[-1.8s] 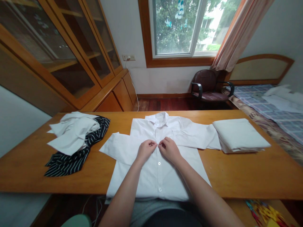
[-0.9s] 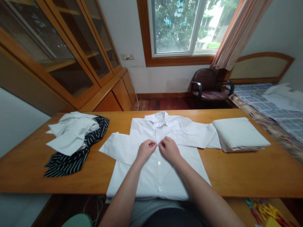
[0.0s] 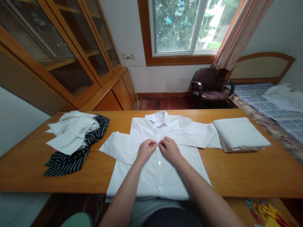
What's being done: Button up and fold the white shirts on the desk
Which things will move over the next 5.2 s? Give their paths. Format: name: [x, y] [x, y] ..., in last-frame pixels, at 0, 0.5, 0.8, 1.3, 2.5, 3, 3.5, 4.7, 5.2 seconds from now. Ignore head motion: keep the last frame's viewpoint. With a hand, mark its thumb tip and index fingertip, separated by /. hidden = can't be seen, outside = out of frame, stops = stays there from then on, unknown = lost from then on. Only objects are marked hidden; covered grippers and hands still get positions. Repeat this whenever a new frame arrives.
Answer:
left hand: [156, 145]/[156, 145] [156, 145]/[157, 146] [156, 145]/[156, 145] [154, 143]/[155, 145] [156, 151]/[158, 142] [156, 142]/[158, 134] [151, 139]/[152, 140] [154, 149]/[154, 151] [156, 148]/[155, 150]
right hand: [160, 145]/[160, 146] [160, 145]/[160, 146] [162, 145]/[159, 142] [162, 145]/[160, 144] [175, 151]/[169, 147] [173, 142]/[168, 138] [162, 149]/[161, 148] [158, 149]/[159, 150] [158, 149]/[159, 149]

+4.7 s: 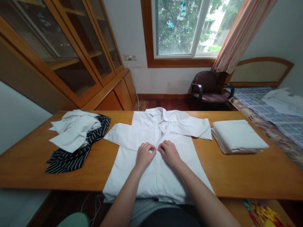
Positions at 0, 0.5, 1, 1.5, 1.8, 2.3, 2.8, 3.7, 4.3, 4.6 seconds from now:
left hand: [154, 149]/[155, 151] [156, 148]/[155, 150] [155, 148]/[154, 150] [156, 148]/[155, 150] [155, 148]/[155, 150] [156, 149]/[155, 151] [154, 149]/[156, 147] [154, 149]/[156, 147] [153, 149]/[156, 147] [153, 147]/[155, 144]
right hand: [158, 149]/[159, 150] [159, 149]/[159, 149] [159, 149]/[159, 150] [159, 148]/[160, 150] [160, 148]/[161, 150] [160, 149]/[155, 146] [162, 147]/[159, 147] [165, 152]/[160, 149] [172, 146]/[167, 143] [178, 152]/[174, 145]

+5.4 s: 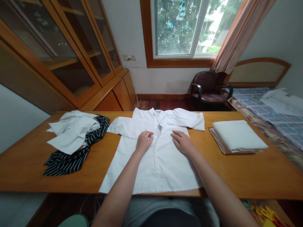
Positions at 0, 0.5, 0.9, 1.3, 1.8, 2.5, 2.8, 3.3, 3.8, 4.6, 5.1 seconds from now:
left hand: [151, 136]/[153, 135] [152, 151]/[153, 152] [154, 153]/[154, 154] [154, 153]/[154, 154] [154, 154]/[153, 155] [153, 154]/[153, 156] [154, 154]/[153, 156] [154, 154]/[154, 156] [154, 154]/[154, 155] [153, 154]/[155, 152] [154, 154]/[156, 154]
right hand: [174, 139]/[171, 135] [175, 139]/[171, 137] [160, 154]/[159, 153] [157, 154]/[157, 154] [157, 154]/[157, 155] [158, 154]/[158, 155] [158, 154]/[158, 155] [158, 155]/[158, 157] [159, 154]/[158, 155] [162, 150]/[160, 151] [161, 153]/[155, 149]

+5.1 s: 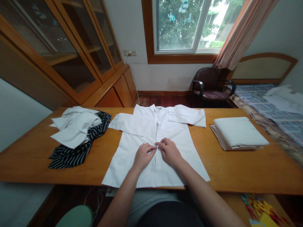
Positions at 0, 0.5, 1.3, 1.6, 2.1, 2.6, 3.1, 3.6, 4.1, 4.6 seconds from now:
white button-up shirt: [157, 143] [157, 143] [157, 143] [158, 144] [161, 147] [162, 146] [162, 146] [162, 146] [162, 147] [159, 151]
left hand: [155, 150]/[156, 149] [154, 150]/[157, 149] [154, 149]/[155, 150] [156, 148]/[156, 150] [165, 159]/[166, 161] [163, 158]/[164, 161] [156, 146]/[159, 141] [159, 148]/[160, 140] [157, 147]/[159, 142] [160, 146]/[151, 130]
right hand: [162, 149]/[155, 144] [162, 148]/[158, 146] [177, 145]/[174, 143] [174, 144]/[172, 143] [160, 140]/[163, 133] [164, 139]/[164, 141] [163, 135]/[161, 134] [162, 129]/[164, 135] [160, 134]/[165, 137] [161, 126]/[166, 131]

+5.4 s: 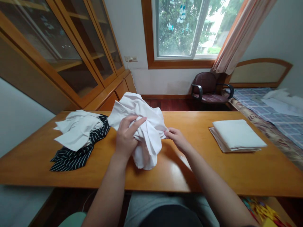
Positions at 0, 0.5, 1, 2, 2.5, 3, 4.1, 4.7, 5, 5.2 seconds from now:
white button-up shirt: [141, 128] [149, 146] [149, 146] [79, 129] [80, 129] [79, 132] stops
folded white garment: [239, 134] [239, 134] [239, 134] [239, 134] [239, 134] [239, 134] [239, 131] [240, 119] [202, 128] [172, 140]
left hand: [138, 128]/[146, 119] [154, 151]/[160, 134] [149, 143]/[157, 132] [85, 130]/[87, 121] [88, 128]/[91, 121] [119, 129]/[123, 126] [143, 140]/[146, 139] stops
right hand: [165, 132]/[167, 136] [176, 138]/[176, 137] [169, 149]/[166, 148] [171, 148]/[167, 148] [171, 147]/[167, 148] [203, 138]/[202, 133] [237, 140]/[238, 135] [269, 116]/[265, 113] [223, 120]/[219, 121] [186, 133]/[184, 133]

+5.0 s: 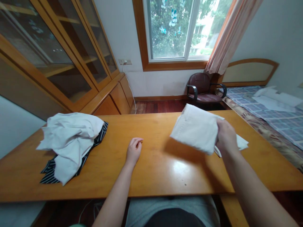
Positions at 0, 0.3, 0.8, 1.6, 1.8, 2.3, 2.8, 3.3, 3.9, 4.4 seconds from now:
folded white garment: [197, 129] [168, 142] [156, 147] [153, 144] [153, 143] [163, 140] [168, 142] [154, 145] [160, 145] [159, 145]
left hand: [140, 142]/[143, 141] [140, 142]/[143, 140] [139, 142]/[141, 138] [137, 141]/[139, 137] [138, 142]/[139, 137] [141, 144]/[144, 139] [139, 143]/[144, 140] [125, 144]/[127, 140] [149, 150]/[151, 143] [138, 162]/[142, 151]
right hand: [217, 120]/[213, 121] [182, 135]/[181, 134] [169, 149]/[169, 143] [157, 157]/[155, 145] [163, 150]/[160, 144] [181, 146]/[179, 149] [184, 152]/[184, 156] [177, 151]/[173, 143] [198, 146]/[204, 141] [199, 153]/[193, 145]

